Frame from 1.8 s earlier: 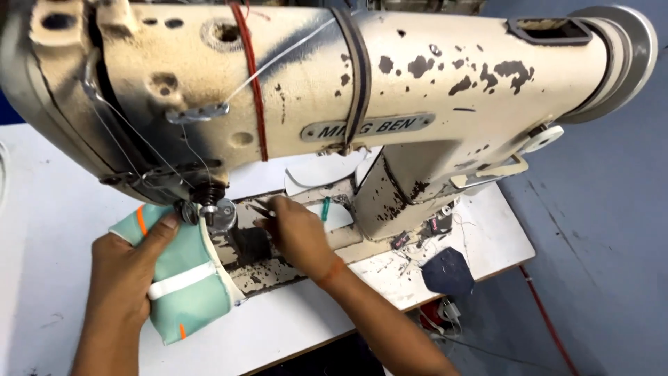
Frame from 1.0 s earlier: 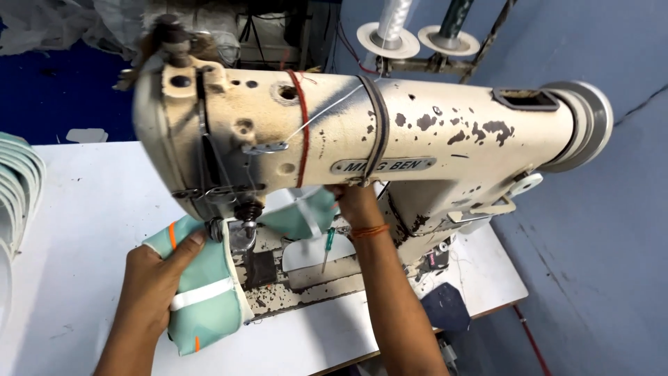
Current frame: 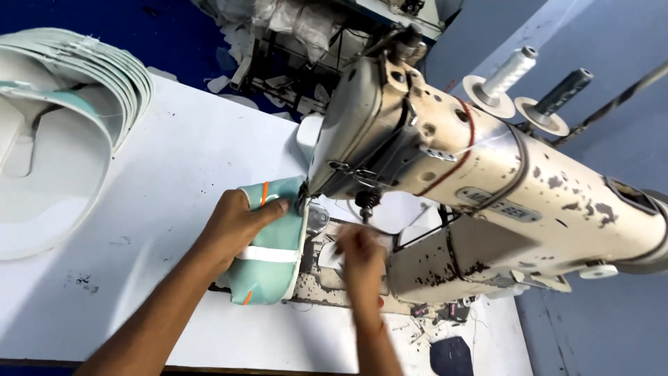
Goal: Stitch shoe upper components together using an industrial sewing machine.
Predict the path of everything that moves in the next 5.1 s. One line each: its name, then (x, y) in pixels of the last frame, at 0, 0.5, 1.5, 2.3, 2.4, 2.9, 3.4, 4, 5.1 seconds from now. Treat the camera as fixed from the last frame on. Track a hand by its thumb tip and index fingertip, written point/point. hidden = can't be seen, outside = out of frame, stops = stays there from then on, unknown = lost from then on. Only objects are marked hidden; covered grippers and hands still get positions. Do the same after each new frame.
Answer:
mint green shoe upper: (267, 242) (280, 226) (277, 214) (284, 211) (279, 212) (291, 205) (238, 154) (270, 188) (270, 188)
white half-moon heel piece: (330, 256) (330, 256) (330, 256) (330, 256) (330, 256) (330, 256) (330, 256) (366, 255) (353, 286)
left hand: (287, 207)/(274, 224) (293, 184)/(285, 197) (278, 245)/(277, 215) (288, 214)/(284, 186) (285, 214)/(278, 189) (298, 209)/(283, 183) (245, 188)/(223, 164) (348, 260)/(344, 241) (314, 278)/(311, 282)
right hand: (339, 236)/(337, 236) (299, 261)/(296, 255) (297, 250)/(289, 260) (508, 275)/(531, 282) (625, 289)/(632, 284) (569, 273)/(580, 258) outside/(654, 188) (379, 311)/(383, 297) (408, 310)/(377, 287)

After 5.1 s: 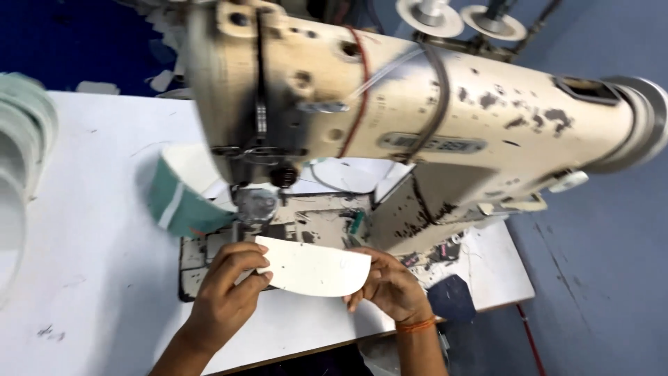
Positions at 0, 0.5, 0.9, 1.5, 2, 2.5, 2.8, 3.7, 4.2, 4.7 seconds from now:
mint green shoe upper: (10, 230) (10, 230) outside (7, 238) (223, 262) (179, 307) (193, 305) (238, 276) (231, 269) (232, 259)
white half-moon heel piece: (313, 268) (279, 313) (339, 244) (307, 262) (222, 293) (195, 351) (200, 278) hidden hidden hidden
left hand: (267, 273)/(262, 278) (260, 317)/(251, 314) (7, 273)/outside outside (167, 338)/(154, 301) (106, 327)/(134, 325) (128, 332)/(140, 334) (214, 246)/(217, 268) (231, 229)/(234, 221) (233, 230)/(231, 220)
right hand: (378, 275)/(345, 260) (310, 309)/(301, 290) (347, 250)/(356, 243) (314, 268)/(320, 255) (233, 251)/(221, 239) (210, 327)/(204, 324) (229, 277)/(214, 275) (252, 267)/(244, 259) (306, 253)/(303, 240) (451, 217)/(455, 221)

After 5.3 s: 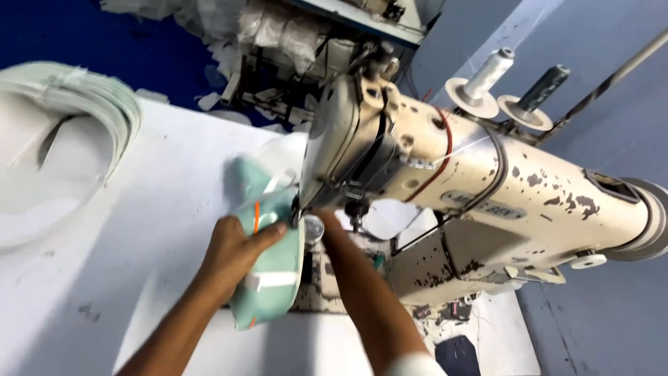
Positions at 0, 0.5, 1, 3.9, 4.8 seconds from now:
mint green shoe upper: (266, 167) (275, 141) stops
mint green shoe upper: (267, 256) (270, 254) (267, 243) (246, 226) (237, 227)
left hand: (283, 228)/(283, 224) (285, 232)/(274, 240) (278, 196)/(279, 199) (238, 220)/(199, 173) (232, 233)/(208, 189)
right hand: (300, 201)/(303, 191) (307, 272)/(298, 282) (292, 275)/(290, 280) (644, 244)/(642, 245) (408, 187)/(396, 182)

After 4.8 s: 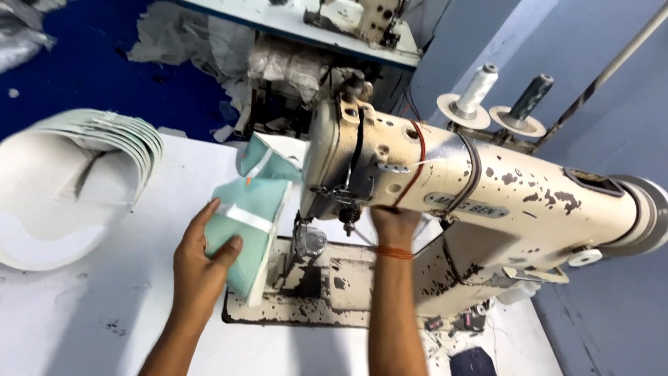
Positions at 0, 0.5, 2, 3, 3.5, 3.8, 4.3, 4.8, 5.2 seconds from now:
mint green shoe upper: (245, 235) (236, 213) (247, 220) stops
mint green shoe upper: (65, 198) (65, 198) (75, 236) (112, 272) (110, 274) (110, 271) stops
stack of nested shoe uppers: (89, 167) (89, 167) (87, 202) (124, 207) (120, 211) (105, 215) stops
white half-moon heel piece: hidden hidden hidden (365, 243) (342, 282) (338, 272) (325, 327) (357, 290) (313, 316)
white half-moon heel piece: hidden hidden hidden (367, 241) (342, 276) stops
left hand: (241, 241)/(218, 201) (243, 251)/(207, 237) (139, 262)/(94, 244) (122, 319)/(91, 297) (123, 325)/(93, 314) (143, 330)/(141, 326) (323, 329)/(318, 302) (240, 308)/(235, 288) (102, 297)/(20, 308)
right hand: (407, 192)/(395, 187) (361, 237)/(361, 253) (308, 349)/(307, 349) (347, 239)/(360, 229) (378, 298)/(372, 286) (338, 301)/(357, 281) (343, 353)/(339, 309) (358, 295)/(366, 279) (318, 330)/(329, 318)

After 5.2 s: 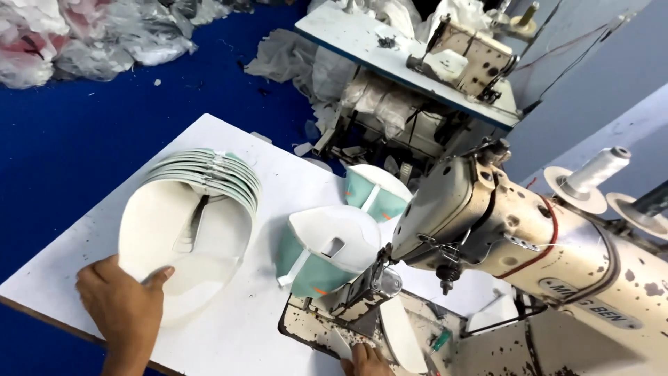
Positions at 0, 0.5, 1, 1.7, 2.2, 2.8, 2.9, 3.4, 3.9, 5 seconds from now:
mint green shoe upper: (186, 251) (174, 282) (310, 330) (263, 336) (282, 366) (274, 362) (274, 364) (281, 374) (292, 350) (342, 317)
white half-moon heel piece: (342, 347) (352, 345) (375, 319) (359, 328) (330, 346) (327, 348) hidden hidden hidden hidden
left hand: (170, 272)/(108, 263) (145, 299)/(125, 276) (274, 341)/(265, 298) (244, 326)/(214, 329) (269, 346)/(227, 362) (271, 351)/(278, 354) (273, 351)/(279, 354) (259, 336)/(286, 337) (307, 317)/(306, 308) (346, 287)/(348, 281)
right hand: (344, 363)/(357, 354) (355, 364)/(366, 341) (370, 324)/(362, 295) (369, 318)/(362, 301) outside/(313, 328) outside/(310, 341) outside/(298, 348) outside/(300, 344) (321, 350)/(321, 326) (345, 312)/(340, 295)

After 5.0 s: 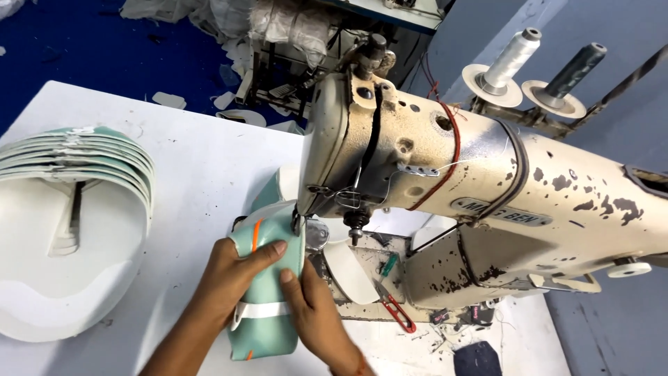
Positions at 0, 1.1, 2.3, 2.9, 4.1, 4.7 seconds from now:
mint green shoe upper: (277, 188) (275, 186) (271, 166) stops
mint green shoe upper: (266, 282) (272, 278) (266, 277) (266, 274) (263, 263) (254, 268)
left hand: (280, 245)/(285, 238) (287, 243)/(286, 231) (280, 243)/(286, 229) (278, 240)/(287, 228) (261, 207)/(270, 213) (266, 298)/(262, 258)
right hand: (285, 271)/(279, 255) (311, 235)/(304, 224) (297, 296)/(288, 292) (298, 297)/(290, 292) (294, 277)/(287, 281) (288, 298)/(285, 305)

